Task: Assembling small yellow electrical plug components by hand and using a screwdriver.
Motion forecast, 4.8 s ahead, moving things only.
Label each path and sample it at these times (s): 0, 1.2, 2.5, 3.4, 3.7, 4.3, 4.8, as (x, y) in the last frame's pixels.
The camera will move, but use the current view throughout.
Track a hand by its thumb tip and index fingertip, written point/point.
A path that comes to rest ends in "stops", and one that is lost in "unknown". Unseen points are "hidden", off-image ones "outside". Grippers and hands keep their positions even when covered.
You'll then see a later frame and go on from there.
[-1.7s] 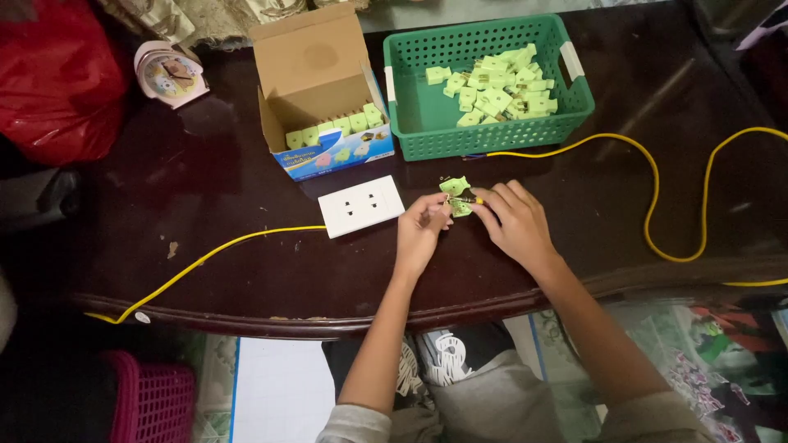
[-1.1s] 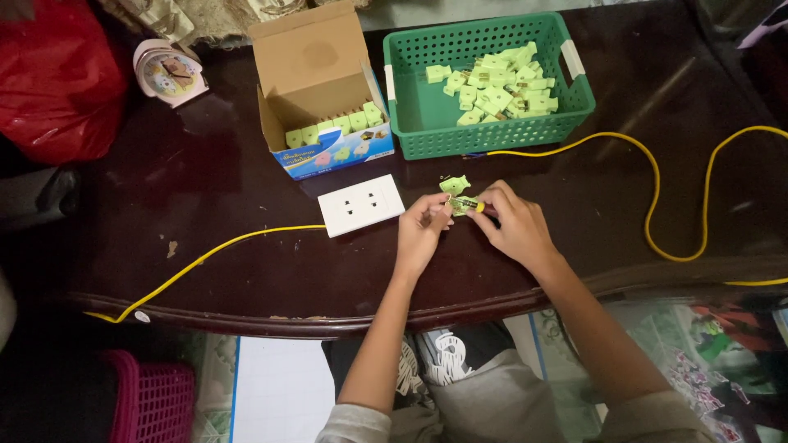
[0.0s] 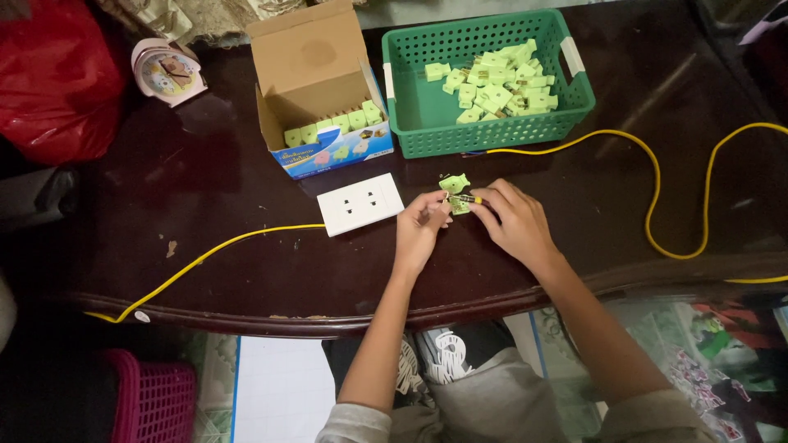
maroon and yellow screwdriver: (481, 202) (483, 202) (490, 195) (490, 197) (489, 197) (498, 190) (501, 190)
left hand: (448, 208)/(449, 193) (446, 208)/(448, 194) (445, 201)/(454, 203) (442, 205)/(453, 207) (433, 205)/(448, 198) (437, 190)/(439, 184) (435, 179)/(437, 172)
right hand: (470, 204)/(474, 196) (471, 206)/(477, 202) (475, 197)/(485, 190) (473, 201)/(484, 189) (469, 203)/(483, 190) (479, 191)/(493, 181) (483, 188)/(496, 181)

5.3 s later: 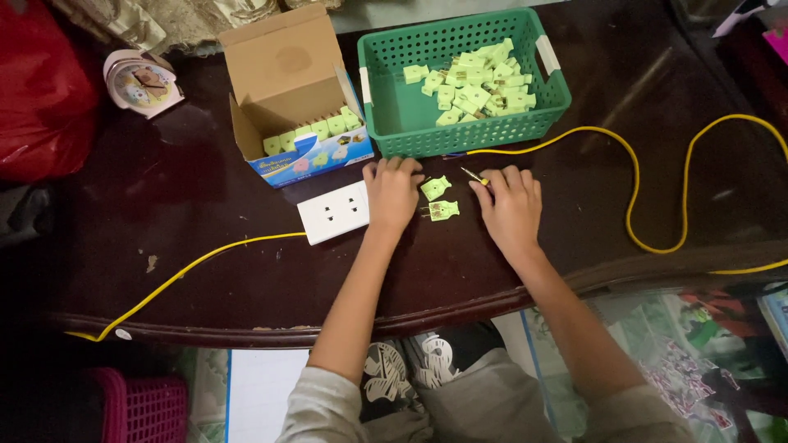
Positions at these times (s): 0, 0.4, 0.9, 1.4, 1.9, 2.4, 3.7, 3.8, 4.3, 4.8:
yellow-green plug body with prongs: (443, 210) (443, 210) (443, 210) (441, 217) (444, 215) (441, 216) (436, 216) (436, 215) (456, 196) (445, 183)
yellow-green plug cover: (435, 188) (437, 190) (439, 194) (437, 212) (443, 211) (438, 213) (434, 214) (434, 213) (455, 194) (445, 183)
left hand: (422, 178)/(418, 172) (433, 196)/(421, 188) (432, 200)/(429, 189) (433, 202)/(438, 203) (433, 238)/(416, 207) (433, 235)/(416, 204) (422, 184)/(416, 175) (423, 185)/(418, 177) (421, 179)/(416, 180) (439, 184)/(433, 182)
right hand: (473, 184)/(485, 179) (470, 187)/(485, 179) (454, 193)/(455, 180) (445, 207)/(447, 202) (441, 225)/(434, 208) (439, 227)/(439, 219) (434, 226)/(433, 219) (433, 225)/(434, 221) (463, 199)/(461, 186) (456, 178)/(448, 173)

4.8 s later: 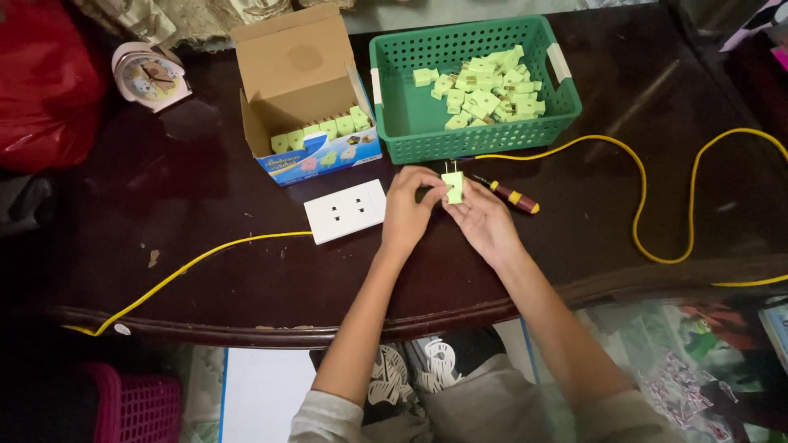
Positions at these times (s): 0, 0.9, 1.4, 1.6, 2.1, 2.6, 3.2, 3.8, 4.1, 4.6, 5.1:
maroon and yellow screwdriver: (506, 193) (506, 193) (506, 193) (506, 193) (506, 193) (506, 193) (506, 193) (504, 190) (487, 195) (474, 200) (474, 202)
yellow-green plug body with prongs: (453, 187) (452, 191) (454, 187) (450, 185) (428, 188) (424, 186) (441, 187) (437, 185) stops
yellow-green plug cover: (454, 187) (454, 191) (454, 186) (451, 184) (429, 186) (425, 186) (441, 187) stops
left hand: (447, 187)/(441, 185) (451, 191)/(446, 183) (459, 207)/(452, 187) (458, 206)/(451, 189) (432, 193)/(429, 189) (427, 195)/(423, 192) (435, 191)/(443, 190) (431, 186)/(439, 187) (429, 188)/(432, 187) (431, 190)/(432, 187) (431, 194)/(432, 187)
right hand: (464, 183)/(455, 177) (462, 187)/(454, 185) (466, 182)/(458, 186) (464, 190)/(454, 188) (458, 191)/(454, 178) (440, 179)/(446, 177) (446, 184)/(447, 185) (496, 191)/(511, 171) (488, 201)/(491, 195) (477, 206)/(474, 199) (477, 205)/(473, 200)

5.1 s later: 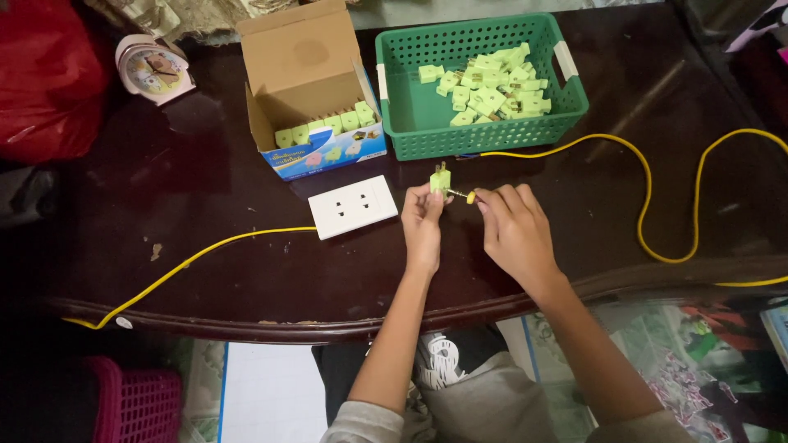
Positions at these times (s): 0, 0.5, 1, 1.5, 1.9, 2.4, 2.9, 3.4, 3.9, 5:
right hand: (483, 204)/(479, 199) (462, 214)/(474, 199) (457, 216)/(469, 196) (462, 205)/(470, 193) (463, 210)/(473, 200) (463, 215)/(477, 197) (456, 214)/(471, 196) (465, 205)/(472, 200) (462, 214)/(478, 204) (462, 212)/(477, 206)

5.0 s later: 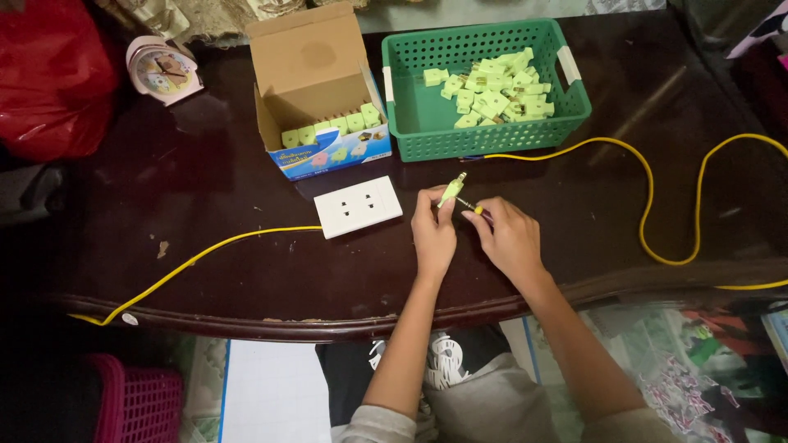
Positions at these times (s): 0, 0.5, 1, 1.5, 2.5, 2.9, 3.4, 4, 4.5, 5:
maroon and yellow screwdriver: (481, 213) (476, 214) (473, 210) (475, 206) (477, 209) (467, 213) (449, 226) (494, 202) (516, 191) (489, 185)
yellow-green plug body with prongs: (452, 190) (453, 191) (441, 187) (309, 88) hidden hidden hidden hidden hidden hidden
yellow-green plug cover: (453, 191) (454, 192) (442, 189) (310, 89) hidden hidden hidden hidden hidden hidden
yellow-green two-pin plug: (435, 76) (435, 76) (435, 76) (435, 76) (435, 76) (423, 85) (412, 94) (463, 203) stops
left hand: (449, 198)/(449, 194) (451, 198)/(451, 195) (432, 198)/(431, 180) (318, 86)/(300, 75) (313, 69)/(313, 78) (426, 75)/(425, 63) (404, 100)/(399, 92) (465, 215)/(461, 194) stops
right hand: (466, 214)/(481, 209) (467, 215)/(478, 218) (468, 211)/(477, 214) (469, 209)/(478, 211) (467, 209)/(478, 212) (458, 213)/(468, 215) (441, 227)/(451, 228) (488, 207)/(498, 190) (510, 192)/(530, 183) (496, 174)/(500, 154)

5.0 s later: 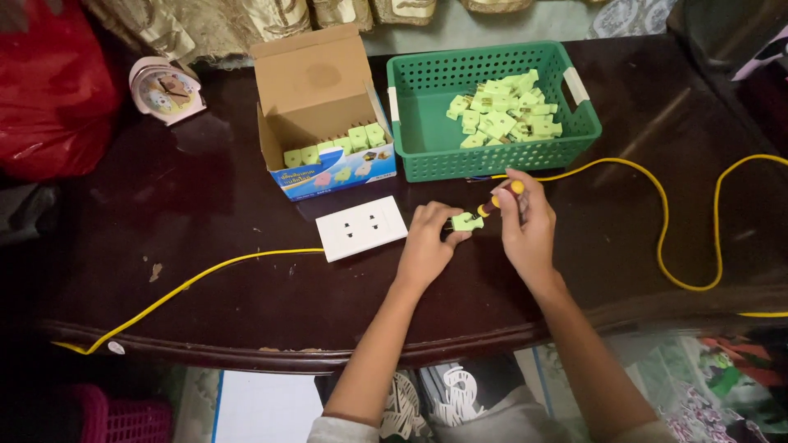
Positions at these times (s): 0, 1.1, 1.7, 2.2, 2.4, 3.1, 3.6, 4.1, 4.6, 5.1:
maroon and yellow screwdriver: (497, 202) (486, 194) (484, 193) (472, 195) (477, 193) (472, 193) (478, 191) (479, 191) (486, 197) (483, 188)
right hand: (504, 191)/(509, 170) (495, 176)/(502, 170) (501, 176)/(493, 165) (481, 180)/(484, 160) (496, 173)/(487, 166) (483, 171)/(475, 173) (500, 168)/(479, 156) (501, 172)/(479, 172) (499, 172)/(494, 176) (508, 163)/(482, 158)

